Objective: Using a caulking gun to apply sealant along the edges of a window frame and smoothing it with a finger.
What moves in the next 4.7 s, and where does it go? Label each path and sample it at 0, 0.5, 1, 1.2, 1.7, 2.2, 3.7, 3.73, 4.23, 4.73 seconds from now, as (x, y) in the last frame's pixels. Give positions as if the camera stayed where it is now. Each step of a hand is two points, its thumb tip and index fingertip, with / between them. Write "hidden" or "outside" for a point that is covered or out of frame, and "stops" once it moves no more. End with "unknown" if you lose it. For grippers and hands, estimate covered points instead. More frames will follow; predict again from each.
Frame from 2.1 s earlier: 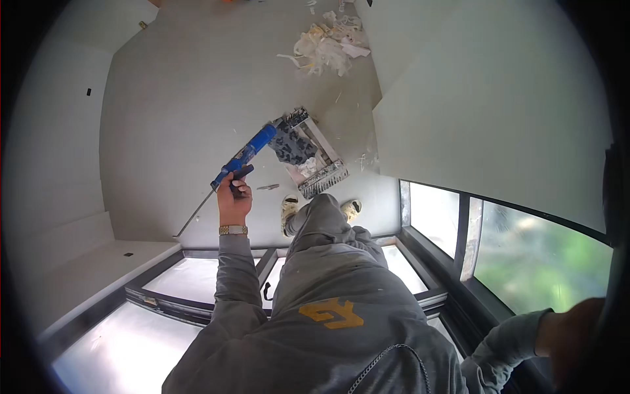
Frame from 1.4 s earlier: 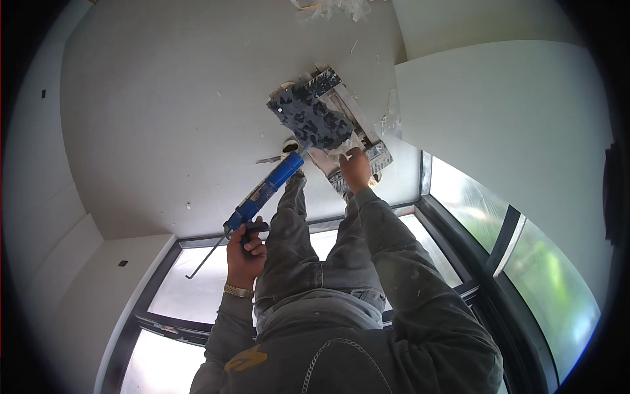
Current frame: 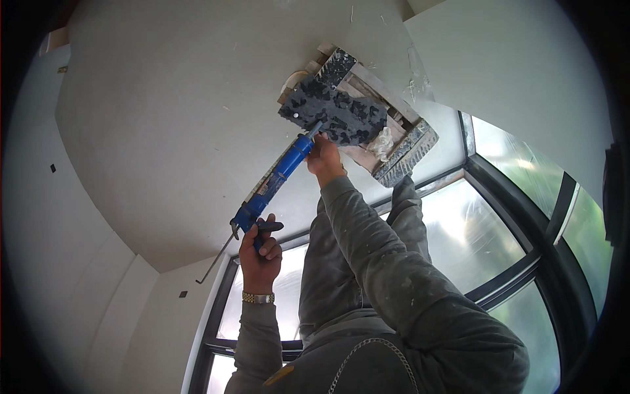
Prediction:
blue caulking gun with sealant cartridge: (276, 178) (273, 178) (273, 182) (271, 184) (259, 222) (426, 216) hidden hidden hidden hidden
gray rag with black sealant stains: (334, 113) (338, 114) (342, 117) (340, 119) (339, 138) (339, 138) hidden hidden hidden hidden
left hand: (253, 227)/(261, 220) (253, 228)/(259, 223) (257, 234)/(261, 227) (256, 237)/(260, 230) (234, 272)/(242, 264) (348, 295)/(368, 290) unknown
right hand: (317, 134)/(316, 129) (317, 131)/(311, 127) (317, 130)/(312, 127) (314, 127)/(313, 122) (315, 153)/(306, 148) (462, 165)/(434, 155) unknown

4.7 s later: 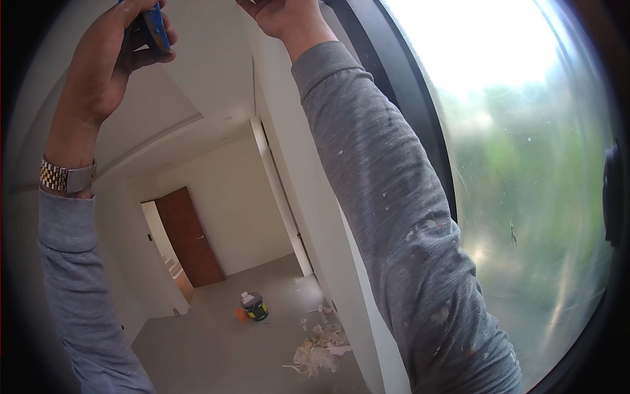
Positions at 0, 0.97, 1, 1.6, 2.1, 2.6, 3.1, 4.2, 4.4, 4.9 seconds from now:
blue caulking gun with sealant cartridge: (153, 20) (125, 51) (120, 51) (152, 15) (137, 24) (119, 30) (115, 16) (144, 10) (153, 16) (167, 30)
left hand: outside/(162, 7) (124, 26)/(137, 32) (126, 24)/(138, 31) outside/(163, 1) outside/(143, 10) (133, 6)/(134, 22) (129, 20)/(132, 34) (127, 57)/(127, 82) (125, 68)/(127, 95) (125, 105)/(130, 137)
right hand: outside outside outside outside outside outside outside outside outside/(263, 3) (306, 12)/(265, 15)

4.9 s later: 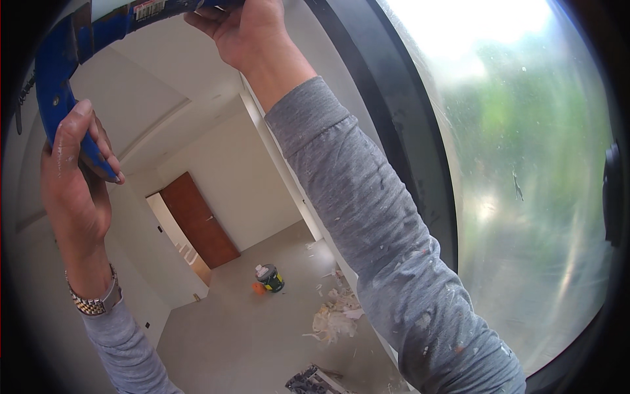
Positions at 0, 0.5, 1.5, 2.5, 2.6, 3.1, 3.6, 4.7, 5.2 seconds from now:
blue caulking gun with sealant cartridge: (113, 22) (130, 39) (184, 128) (256, 209) (249, 210) (250, 211) (250, 215) (310, 269) (333, 303)
left hand: (81, 108)/(95, 137) (91, 152)/(107, 170) (169, 276)/(165, 267) (244, 333)/(237, 322) (242, 336)/(236, 324) (240, 331)/(235, 325) (243, 334)/(238, 330) (288, 362)/(281, 356) (300, 373)/(294, 363)
right hand: outside outside (329, 39)/(282, 49) (363, 111)/(315, 120) (362, 111)/(313, 120) (362, 112)/(313, 122) (363, 113)/(312, 123) (387, 168)/(339, 179) (399, 214)/(350, 221)

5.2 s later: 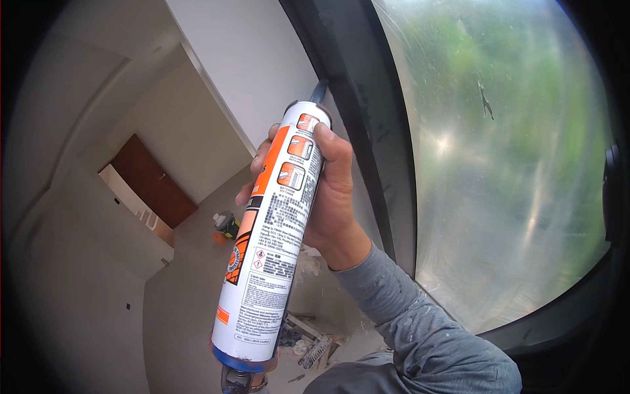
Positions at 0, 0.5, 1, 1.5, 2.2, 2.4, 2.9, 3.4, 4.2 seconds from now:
blue caulking gun with sealant cartridge: (270, 246) (313, 274) (326, 298) (338, 306) (346, 313) (336, 319) (316, 334) (345, 334) (352, 344)
left hand: (257, 330)/(249, 320) (298, 340)/(279, 337) (305, 344)/(294, 346) (313, 348)/(305, 348) (319, 353)/(311, 352) (312, 365)/(301, 353) (268, 344)/(269, 335) (157, 357)/(218, 369) (160, 347)/(193, 356)
right hand: (335, 128)/(271, 141) (358, 188)/(306, 194) (357, 229)/(325, 230) (362, 252)/(340, 250) (370, 260)/(349, 260) (369, 275)/(354, 280) (347, 311)/(337, 318) (354, 323)/(359, 318) (359, 336)/(366, 328)

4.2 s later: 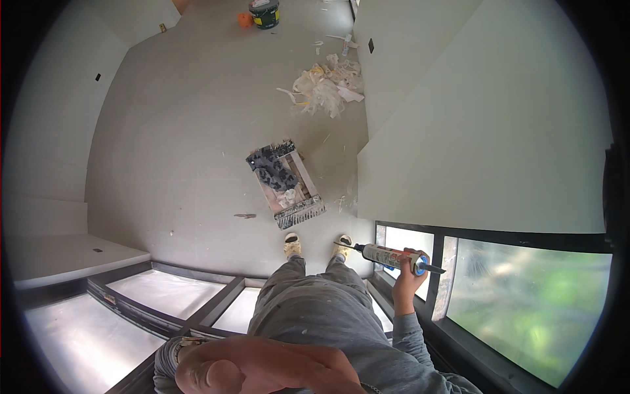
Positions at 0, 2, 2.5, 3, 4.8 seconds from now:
blue caulking gun with sealant cartridge: (387, 258) hidden hidden hidden (316, 106)
right hand: (403, 256)/(413, 252) (404, 253)/(411, 239) (377, 225)/(389, 212) (399, 240)/(409, 227) (358, 29)/(365, 36)

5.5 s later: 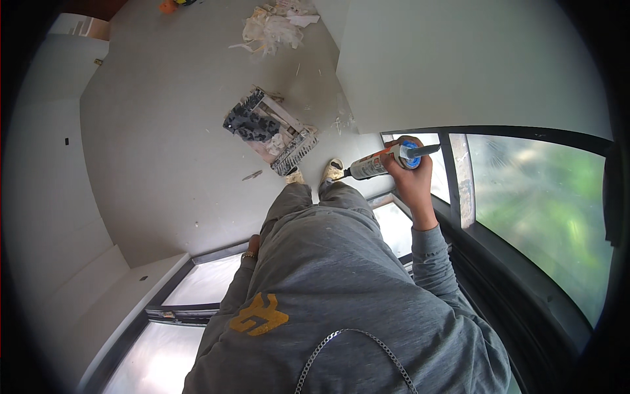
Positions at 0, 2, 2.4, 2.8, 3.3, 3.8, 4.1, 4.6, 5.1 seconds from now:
blue caulking gun with sealant cartridge: (379, 164) (250, 170) (258, 167) (254, 165) (250, 167) (260, 153) (312, 174) (364, 195) (374, 195)
gray rag with black sealant stains: (252, 123) (242, 117) (239, 116) (237, 115) (239, 115) (246, 117) stops
left hand: (269, 240)/(267, 241) (252, 177)/(249, 180) (261, 175)/(257, 177) (257, 173)/(254, 174) (253, 180)/(247, 179) (261, 167)/(255, 160) (304, 184)/(303, 161) (354, 216)/(367, 210) (374, 194)/(372, 186)
right hand: (384, 157)/(394, 145) (277, 125)/(279, 127) (271, 125)/(272, 128) (265, 129)/(268, 134) (264, 126)/(267, 130) (289, 159)/(283, 160) (321, 165)/(314, 164) (363, 184)/(357, 186) (387, 181)/(381, 187)

